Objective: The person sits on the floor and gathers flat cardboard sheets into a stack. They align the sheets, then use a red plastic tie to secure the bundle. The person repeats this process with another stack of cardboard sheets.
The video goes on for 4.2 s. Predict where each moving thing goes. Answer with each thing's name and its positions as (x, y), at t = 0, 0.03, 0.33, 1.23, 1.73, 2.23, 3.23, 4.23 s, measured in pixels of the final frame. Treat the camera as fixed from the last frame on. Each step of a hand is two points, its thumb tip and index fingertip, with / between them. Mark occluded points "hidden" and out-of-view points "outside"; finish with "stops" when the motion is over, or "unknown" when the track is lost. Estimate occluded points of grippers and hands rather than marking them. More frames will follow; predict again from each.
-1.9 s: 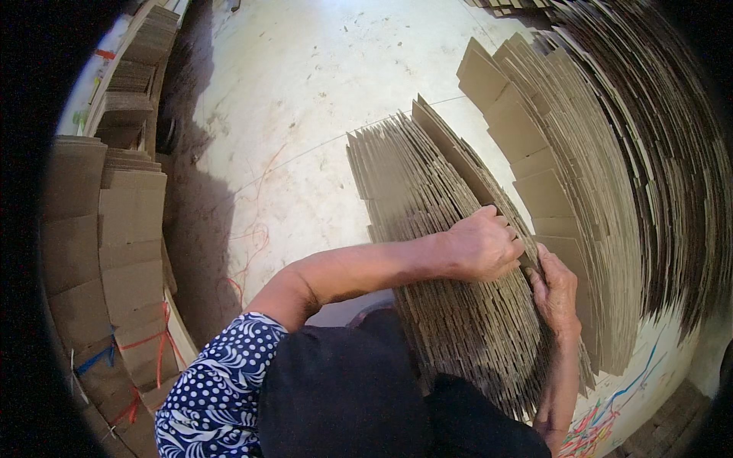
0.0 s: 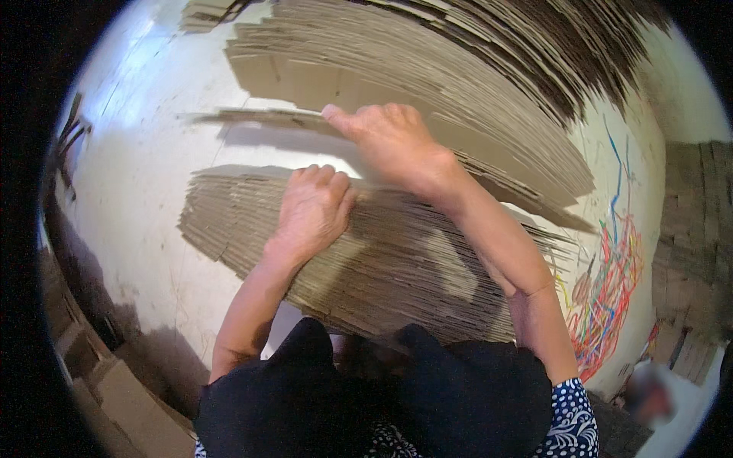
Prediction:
stack of flat cardboard sheets: (366, 252) (372, 251) (358, 256) (329, 251) (325, 251) (328, 248) (331, 245) (333, 243)
thin batch of cardboard sheets: (401, 147) (403, 154) (396, 159) (373, 124) (359, 122) (360, 110) (341, 165) hidden
left hand: (351, 191)/(340, 192) (351, 191)/(340, 192) (351, 199)/(344, 197) (359, 195)/(345, 194) (361, 199)/(346, 197) (360, 198)/(346, 198) (363, 199)/(349, 200) (374, 191)/(359, 169)
right hand: (365, 135)/(338, 119) (372, 138)/(344, 123) (443, 166)/(424, 144) (414, 123)/(416, 118) (384, 117)/(387, 116) (384, 103)/(374, 84) (398, 180)/(364, 157) (410, 121)/(399, 97)

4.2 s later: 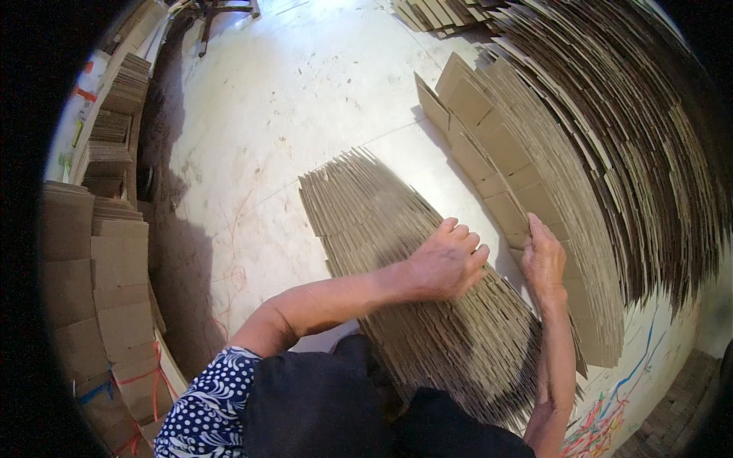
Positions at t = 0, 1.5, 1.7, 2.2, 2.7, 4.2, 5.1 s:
thick batch of cardboard sheets: (510, 206) (514, 203) (519, 197) (520, 192) (515, 190) (532, 217) (528, 206)
right hand: (532, 237)/(537, 213) (536, 234)/(544, 216) (539, 223)/(544, 206) (538, 207)/(546, 187) (528, 210)/(540, 178) (545, 248)/(560, 224) (546, 240)/(557, 218)

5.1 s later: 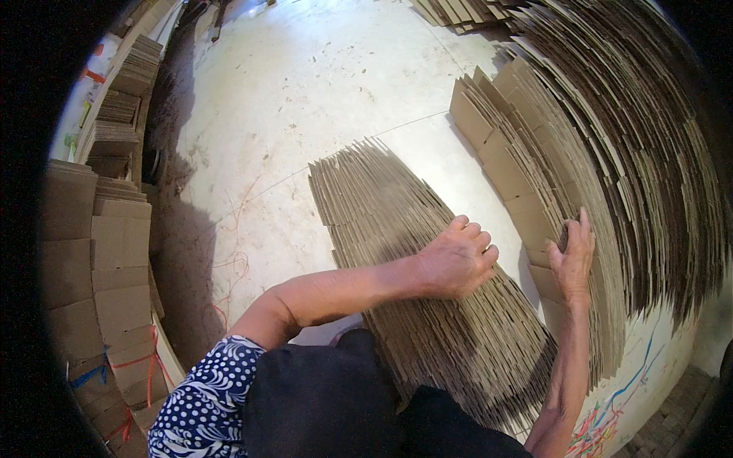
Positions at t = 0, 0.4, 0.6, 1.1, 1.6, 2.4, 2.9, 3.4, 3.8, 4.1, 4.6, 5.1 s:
stack of flat cardboard sheets: (429, 282) (428, 281) (428, 284) (434, 277) (456, 284) (521, 301) (529, 288) (500, 252) (488, 245) stops
thick batch of cardboard sheets: (541, 208) (538, 206) (537, 206) (502, 234) hidden hidden hidden hidden hidden hidden hidden hidden
left hand: (488, 275)/(488, 254) (491, 274)/(482, 257) (490, 272)/(479, 258) (490, 276)/(481, 263) (437, 351)/(473, 346) (459, 338)/(507, 326) (458, 347)/(506, 324) (535, 309)/(560, 277) (547, 280)/(569, 243) (470, 260)/(484, 220) (467, 271)/(488, 237) (381, 249)/(378, 243)
right hand: (556, 244)/(569, 222) (555, 235)/(569, 211) (552, 234)/(570, 198) (524, 283)/(532, 236) (543, 260)/(551, 248) (578, 255)/(583, 248) (583, 257)/(584, 257) (579, 259)/(587, 252) (584, 259)/(591, 254) (587, 257)/(595, 252) (587, 263)/(597, 255) (586, 265)/(597, 256)

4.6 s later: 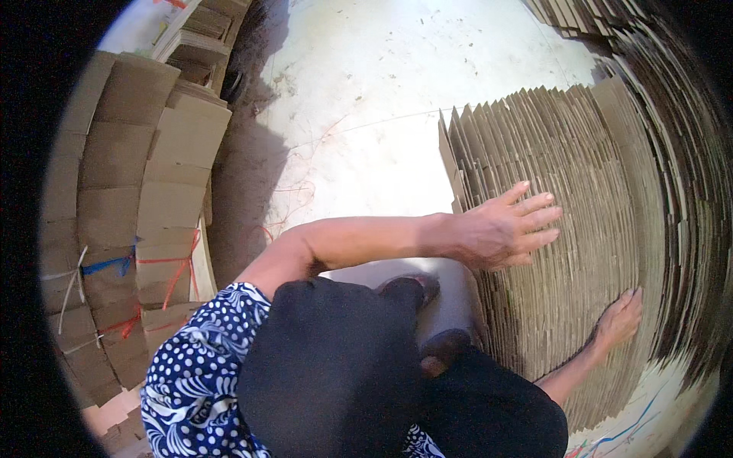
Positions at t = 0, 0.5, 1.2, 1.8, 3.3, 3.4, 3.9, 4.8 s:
stack of flat cardboard sheets: (547, 243) (549, 236) (550, 228) (550, 226) (549, 225) (546, 223) (545, 223) (551, 215)
left hand: (521, 259)/(550, 231) (445, 214)/(443, 207) (461, 214)/(456, 204) (479, 203)/(470, 193) (504, 176)/(498, 164) (505, 173)/(500, 161) (515, 167)/(507, 153) (537, 155)/(529, 142)

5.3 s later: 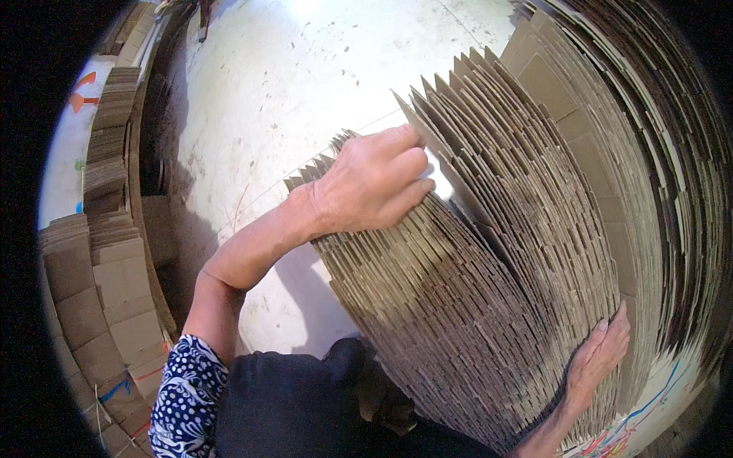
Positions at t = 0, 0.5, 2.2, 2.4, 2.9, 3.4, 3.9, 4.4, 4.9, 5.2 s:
stack of flat cardboard sheets: (475, 252) (477, 254) (479, 290) (475, 300) (466, 289) (481, 275) (506, 228) (556, 268) hidden hidden
left hand: (425, 186)/(404, 176) (437, 189)/(417, 174) (471, 189)/(483, 141) (464, 187)/(476, 139) (376, 391)/(392, 367) (465, 367)/(473, 367) (465, 363)/(479, 358) (440, 369)/(459, 274) outside unknown
right hand: (606, 323)/(625, 302) (606, 323)/(626, 301) (583, 344)/(610, 320) (575, 344)/(606, 321) (575, 331)/(587, 316) (602, 312)/(588, 301) (575, 270)/(569, 274) (288, 141)/(301, 115) (110, 411)/(103, 326) outside/(128, 388)

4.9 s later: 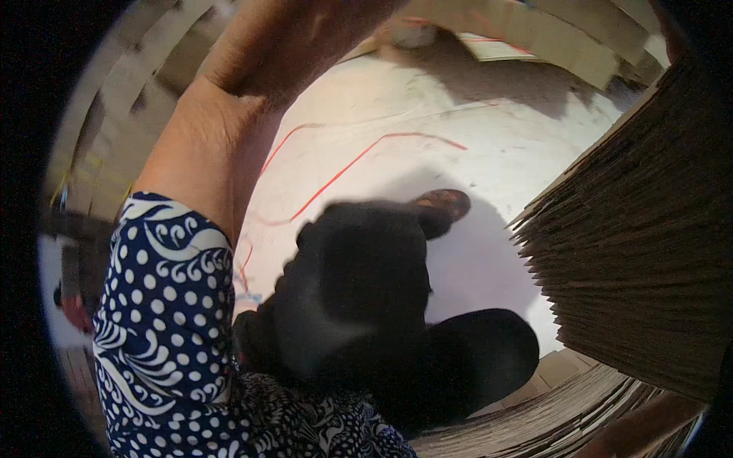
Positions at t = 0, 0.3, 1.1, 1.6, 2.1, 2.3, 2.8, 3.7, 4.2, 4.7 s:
stack of flat cardboard sheets: (641, 240) (558, 186) (343, 101) (357, 116) (340, 124) (338, 124) (344, 139) (318, 140) stops
red plastic tie: (355, 160) (355, 160) (355, 160) (355, 160) (355, 160) (355, 160) (355, 160) (422, 173) (477, 165) (401, 147)
left hand: (387, 122)/(429, 77) (263, 132)/(351, 55) (352, 133)/(383, 131) (366, 178)/(413, 186) (348, 143)/(378, 145) (347, 149)/(359, 148) (355, 99)/(349, 77) (324, 106)/(315, 88) (344, 105)/(337, 83) (306, 172)/(309, 179)
right hand: (681, 164)/(672, 151) (673, 155)/(660, 140) (407, 32)/(425, 29) (380, 66)/(402, 48) (388, 77)/(404, 68) (373, 80)/(399, 71) (371, 92)/(396, 82) (448, 114)/(445, 114) (395, 76)/(394, 82) (328, 124)/(330, 125)

